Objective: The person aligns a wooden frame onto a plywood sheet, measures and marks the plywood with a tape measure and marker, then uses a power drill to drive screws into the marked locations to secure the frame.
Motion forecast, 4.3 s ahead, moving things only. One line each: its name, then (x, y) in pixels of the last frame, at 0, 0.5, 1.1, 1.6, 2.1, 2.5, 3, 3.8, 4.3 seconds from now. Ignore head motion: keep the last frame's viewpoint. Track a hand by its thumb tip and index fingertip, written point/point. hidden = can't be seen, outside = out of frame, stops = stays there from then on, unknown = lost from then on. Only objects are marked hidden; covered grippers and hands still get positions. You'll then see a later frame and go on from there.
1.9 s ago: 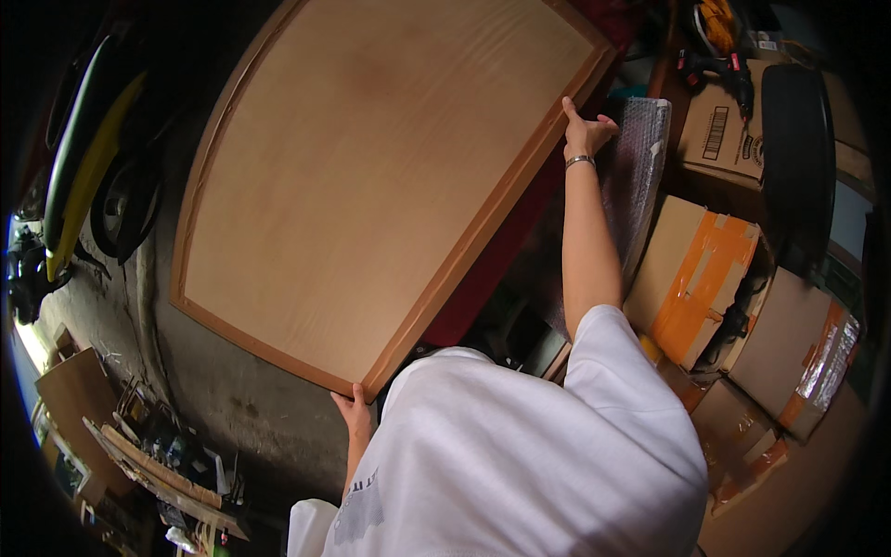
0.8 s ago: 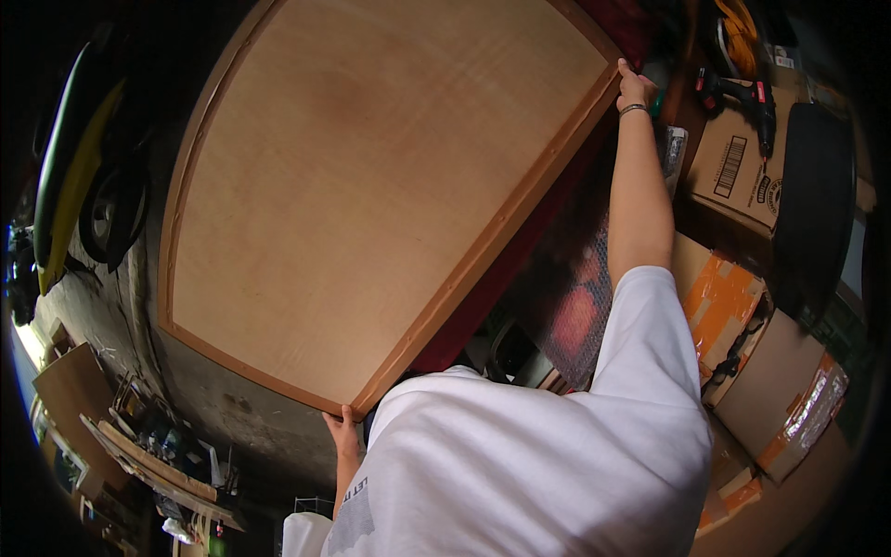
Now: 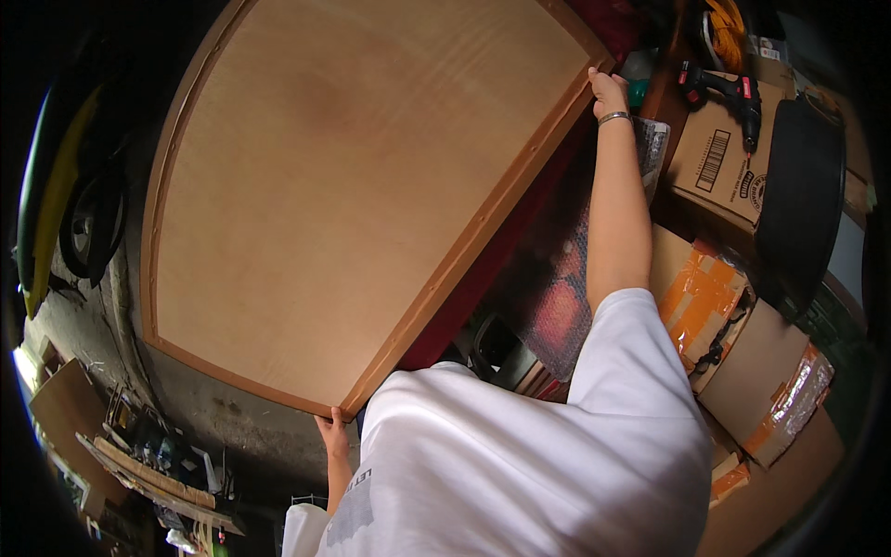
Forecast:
large wooden picture frame with plywood back: (351, 177) (351, 175) (349, 177) (348, 189) (341, 196) (345, 197) (346, 188) (326, 208) (312, 225)
left hand: (335, 408)/(324, 399) (335, 408)/(322, 400) (337, 408)/(326, 398) (337, 401)/(323, 393) (338, 398)/(324, 389) (337, 401)/(325, 392) (338, 404)/(328, 396) (347, 394)/(327, 384) (339, 389)/(328, 378)
right hand: (586, 65)/(612, 79) (604, 37)/(620, 65) (598, 46)/(628, 69) (561, 88)/(616, 111) (499, 168)/(545, 170) (544, 111)/(573, 125) (593, 54)/(601, 71) (501, 159)/(525, 167) (430, 252)/(468, 243)

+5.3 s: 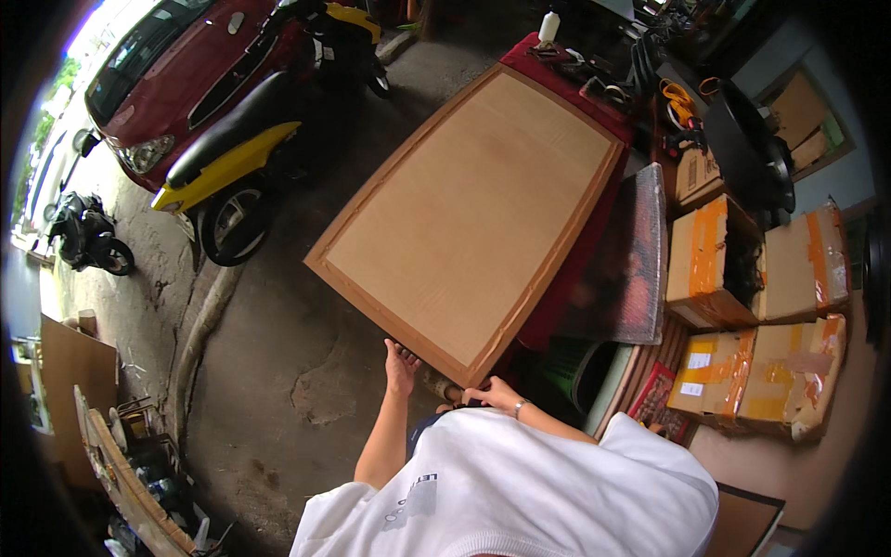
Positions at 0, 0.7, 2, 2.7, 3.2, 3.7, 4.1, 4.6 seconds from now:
large wooden picture frame with plywood back: (476, 216) (481, 206) (574, 8) (488, 201) (497, 205) (503, 199) stops
left hand: (387, 339)/(409, 340) (313, 267)/(326, 273) outside (333, 253)/(346, 263) (345, 269)/(346, 281) (358, 253)/(354, 230) (370, 247)/(372, 213) (280, 217)/(282, 219)
right hand: (465, 392)/(477, 390) (486, 382)/(475, 382) (833, 149)/(824, 152) (544, 388)/(560, 388) (527, 379)/(517, 385) (534, 332)/(540, 343) (465, 276)/(490, 277) (373, 208)/(404, 193)

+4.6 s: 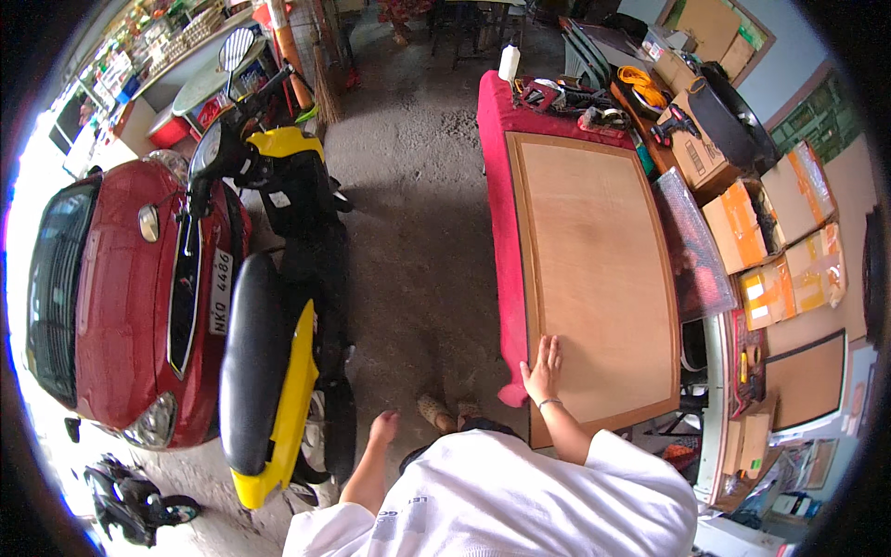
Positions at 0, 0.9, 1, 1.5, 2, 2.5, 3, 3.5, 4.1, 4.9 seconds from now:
large wooden picture frame with plywood back: (596, 272) (598, 244) stops
bunch of small metal screws and hanger hardware: hidden hidden hidden hidden hidden hidden (624, 102) (582, 87) (592, 242) (595, 240)
left hand: (396, 413)/(394, 411) (385, 234)/(388, 240) (388, 215)/(389, 222) (446, 129)/(446, 137) (435, 137)/(430, 145) (448, 121)/(446, 129) (475, 105)/(474, 113) (581, 89)/(591, 99) (506, 150)/(503, 153) (556, 99)/(556, 104)
right hand: (523, 363)/(548, 336) (558, 164)/(563, 161) (571, 140)/(575, 138) (626, 135)/(627, 136) (625, 139)/(626, 143) (623, 139)/(627, 140) (626, 106)/(627, 108) (587, 91)/(589, 90) (588, 241)/(590, 242) (619, 105)/(619, 110)

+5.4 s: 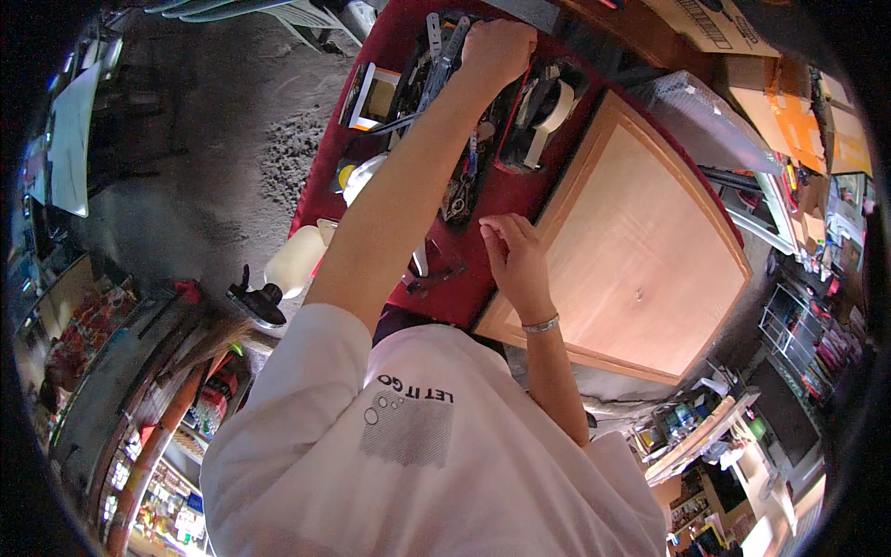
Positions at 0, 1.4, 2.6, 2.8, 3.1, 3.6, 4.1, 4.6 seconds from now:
black and yellow tape measure: (345, 175) (345, 175) (345, 175) (345, 175) (345, 175) (326, 169) (306, 163) (456, 291)
marker pen: hidden hidden hidden hidden hidden hidden (460, 113) (539, 299)
small metal ring hanger: hidden (415, 278) (520, 304) (552, 302) (611, 298) stops
left hand: (525, 47)/(530, 43) (411, 280)/(414, 273) (521, 297)/(523, 296) (564, 311)/(564, 302) (541, 282)/(533, 261) (342, 149)/(324, 142) (305, 154)/(281, 157) (425, 272)/(444, 252)
right hand: (490, 228)/(490, 221) (475, 139)/(477, 124) (569, 314)/(568, 312) (595, 322)/(595, 314) (599, 331)/(595, 326) (524, 265)/(526, 255) (447, 142)/(448, 143) (534, 292)/(522, 292)

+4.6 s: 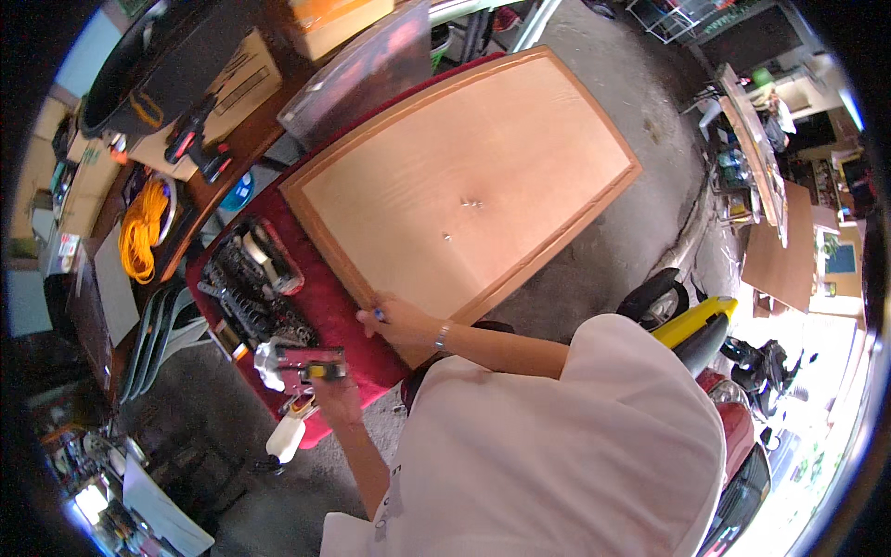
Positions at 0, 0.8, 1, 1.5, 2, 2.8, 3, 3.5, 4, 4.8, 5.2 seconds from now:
black and yellow tape measure: (324, 372) (471, 290) (477, 298) (412, 364) (362, 389) (381, 371) (410, 350) (491, 287) (491, 296) stops
marker pen: (379, 315) (649, 163) (635, 163) (649, 162) (623, 135) (581, 120) (601, 116) (622, 195) (631, 197) (625, 204) (626, 204)
left hand: (312, 380)/(312, 361) (437, 309)/(407, 319) (446, 319)/(416, 328) (374, 388)/(348, 405) (374, 382)/(347, 401) (390, 366)/(360, 382) (420, 347)/(391, 360) (491, 287)/(466, 301) (490, 298)/(468, 305) stops
right hand: (358, 320)/(369, 324) (637, 168)/(635, 167) (634, 170)/(635, 171) (643, 165)/(643, 163) (622, 140)/(613, 133) (575, 123)/(569, 122) (596, 122)/(593, 122) (609, 196)/(607, 193) (617, 198)/(616, 197) (611, 206)/(612, 204) (610, 207)/(612, 204)

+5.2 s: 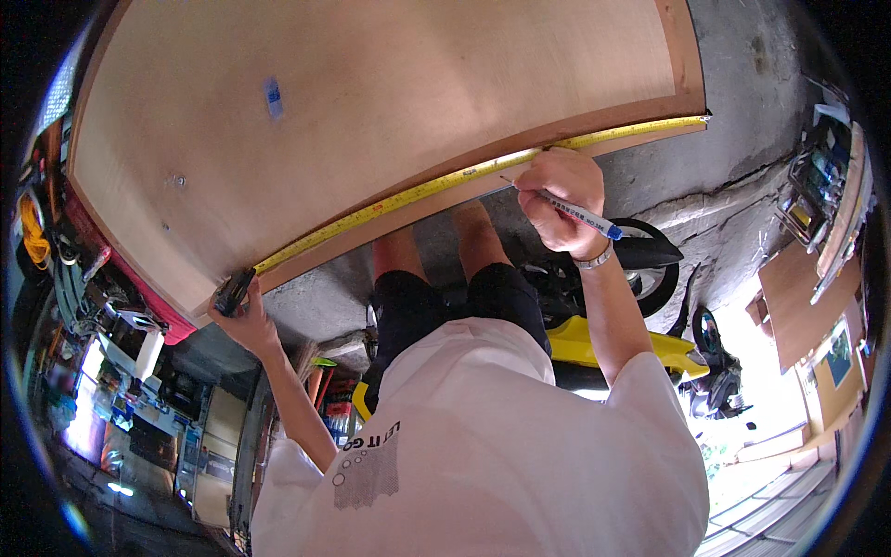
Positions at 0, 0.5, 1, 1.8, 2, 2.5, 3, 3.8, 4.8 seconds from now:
black and yellow tape measure: (234, 291) (235, 291) (238, 294) (75, 93) (81, 87) (87, 83) (90, 85) (92, 61) (152, 297)
marker pen: (575, 212) (574, 210) (623, 180) (567, 51) outside hidden hidden hidden (357, 27)
left hand: (250, 279)/(225, 288) (252, 278)/(225, 289) (252, 282)/(227, 293) (91, 67)/(67, 107) (97, 65)/(76, 94) (105, 57)/(78, 93) (108, 57)/(81, 98) unknown
right hand: (526, 194)/(533, 192) (523, 192)/(528, 187) (587, 183)/(579, 172) (488, 62)/(471, 44) outside unknown

